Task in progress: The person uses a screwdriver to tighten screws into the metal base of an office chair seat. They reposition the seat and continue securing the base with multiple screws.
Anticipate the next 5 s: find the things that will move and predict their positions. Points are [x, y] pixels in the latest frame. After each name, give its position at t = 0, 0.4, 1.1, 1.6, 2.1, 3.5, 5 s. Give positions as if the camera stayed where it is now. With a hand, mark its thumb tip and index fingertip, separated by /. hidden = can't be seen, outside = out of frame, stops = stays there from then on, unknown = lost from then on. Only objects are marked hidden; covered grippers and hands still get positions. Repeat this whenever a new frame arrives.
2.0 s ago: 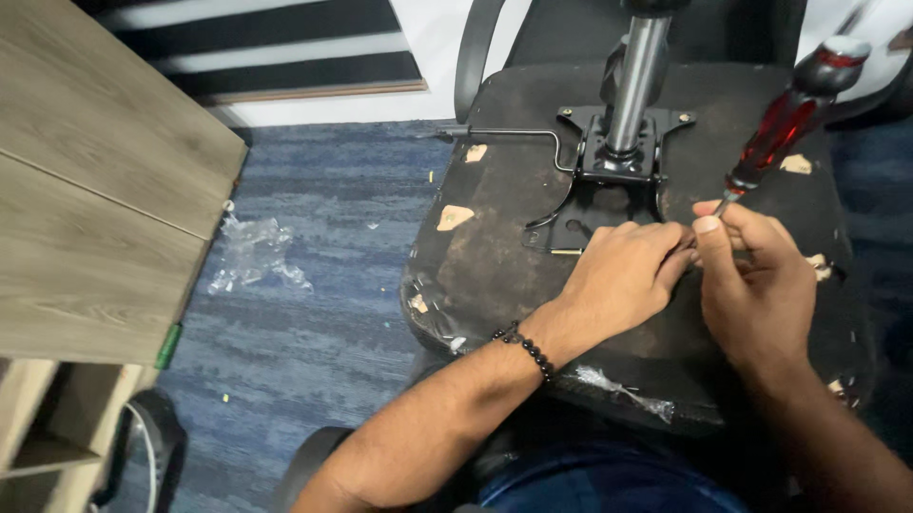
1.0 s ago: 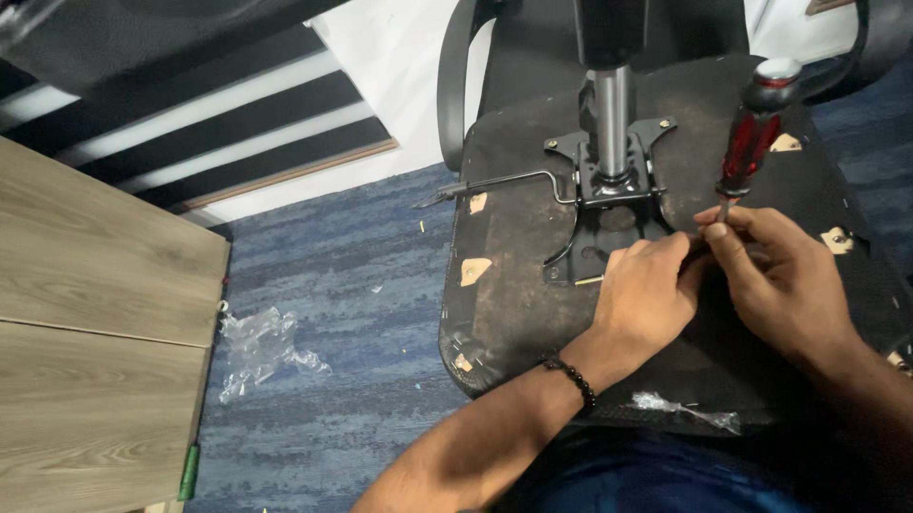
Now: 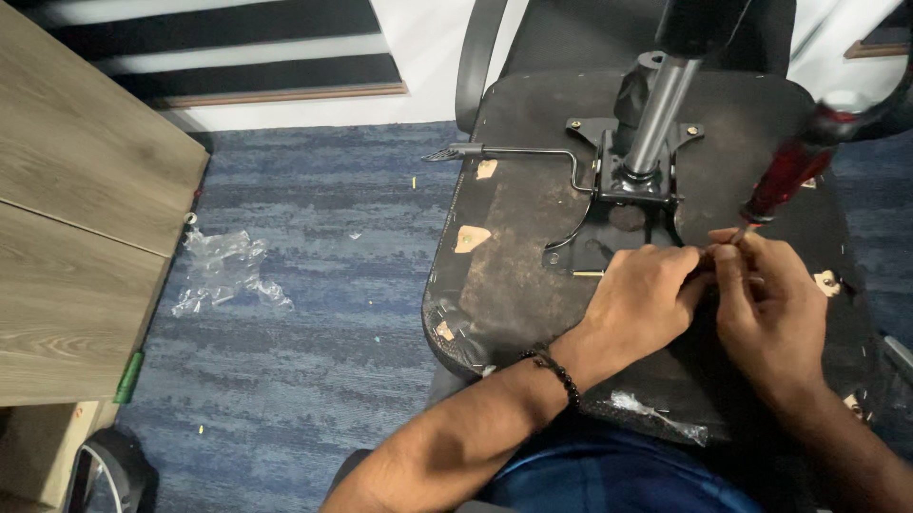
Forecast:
red-handled screwdriver: [778, 185] [759, 196] [767, 192] [771, 196] [766, 195] [765, 192] [775, 219]
left hand: [713, 273]/[693, 276] [705, 283]/[683, 282] [700, 291]/[683, 293] [717, 285]/[695, 287] [714, 284]/[694, 279] [717, 290]/[702, 279] [710, 290]/[704, 290]
right hand: [723, 250]/[716, 237] [716, 256]/[713, 242] [718, 262]/[714, 249] [724, 261]/[718, 247] [720, 262]/[714, 246] [722, 260]/[722, 256] [717, 274]/[738, 282]

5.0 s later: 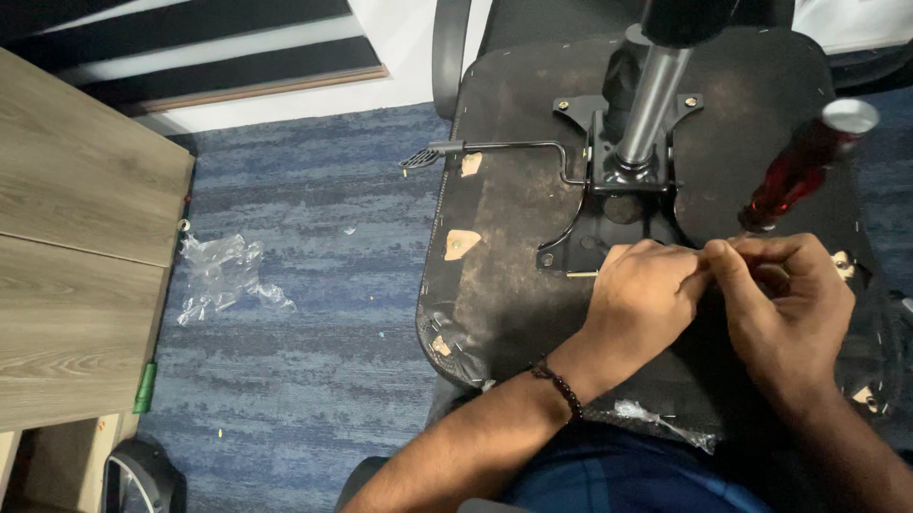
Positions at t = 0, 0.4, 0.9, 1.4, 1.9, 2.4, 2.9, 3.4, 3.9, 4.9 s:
red-handled screwdriver: [782, 190] [771, 192] [771, 187] [746, 182] [782, 181] [781, 189] [804, 210] [804, 214] [790, 185] [765, 189]
left hand: [711, 270]/[704, 270] [714, 269]/[713, 261] [731, 273]/[718, 259] [728, 268]/[714, 263] [733, 265]/[717, 258] [725, 267]/[712, 259] [717, 279]/[706, 272] [713, 282]/[704, 278] [720, 270]/[710, 262] [736, 267]/[717, 268]
right hand: [719, 252]/[741, 259] [823, 179]/[803, 108] [785, 79]/[754, 163] [794, 108]/[752, 137] [805, 99]/[802, 91] [885, 111]/[797, 153] [898, 162]/[823, 179] [894, 169]/[842, 144] [895, 109]/[812, 146] [835, 105]/[766, 141]

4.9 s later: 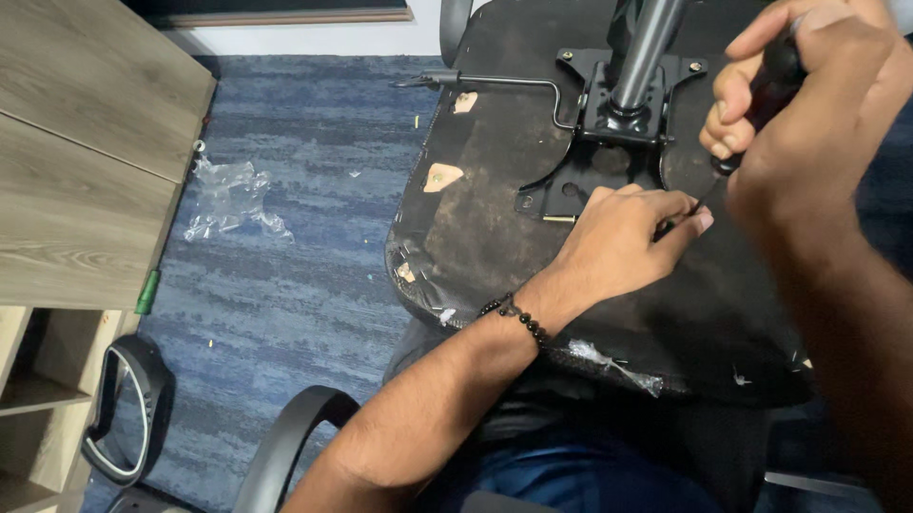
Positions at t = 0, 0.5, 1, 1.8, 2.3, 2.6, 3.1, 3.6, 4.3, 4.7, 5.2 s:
red-handled screwdriver: [745, 133] [773, 119] [781, 131] [783, 132] [730, 141] [747, 116] [777, 124] [753, 128] [739, 131] [742, 139] [689, 144]
left hand: [710, 222]/[695, 225] [713, 213]/[706, 202] [695, 232]/[695, 213] [692, 219]/[691, 200] [696, 222]/[689, 212] [695, 226]/[693, 213] [693, 228]/[693, 213] [695, 226]/[691, 213] [693, 228]/[689, 215] [691, 230]/[684, 218] [696, 222]/[693, 216]
right hand: [829, 35]/[753, 78] [878, 8]/[791, 68] [903, 33]/[805, 79] outside/[809, 101] [801, 49]/[725, 93] [833, 7]/[750, 56] outside/[792, 77] [851, 30]/[772, 65] [708, 26]/[754, 24] [849, 31]/[733, 88] [694, 86]/[709, 69]

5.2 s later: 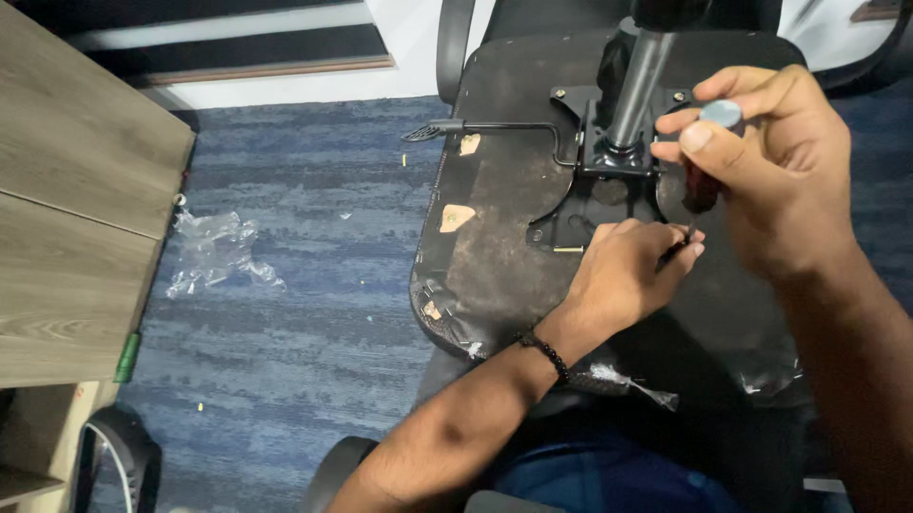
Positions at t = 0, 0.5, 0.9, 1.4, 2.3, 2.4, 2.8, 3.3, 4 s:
red-handled screwdriver: [703, 181] [768, 164] [748, 167] [734, 164] [751, 188] [761, 187] [747, 158] [733, 175] [715, 181]
left hand: [699, 249]/[693, 244] [697, 245]/[692, 234] [700, 244]/[696, 235] [709, 246]/[697, 243] [708, 250]/[699, 240] [711, 252]/[698, 238] [678, 258]/[691, 250] [682, 258]/[677, 255] [692, 259]/[678, 249]
right hand: [704, 133]/[714, 118] [833, 67]/[763, 111] [846, 88]/[765, 138] [807, 68]/[743, 123] [785, 134]/[776, 168] [816, 124]/[775, 147] [773, 183]/[706, 196] [703, 225]/[688, 228] [690, 236]/[696, 240]

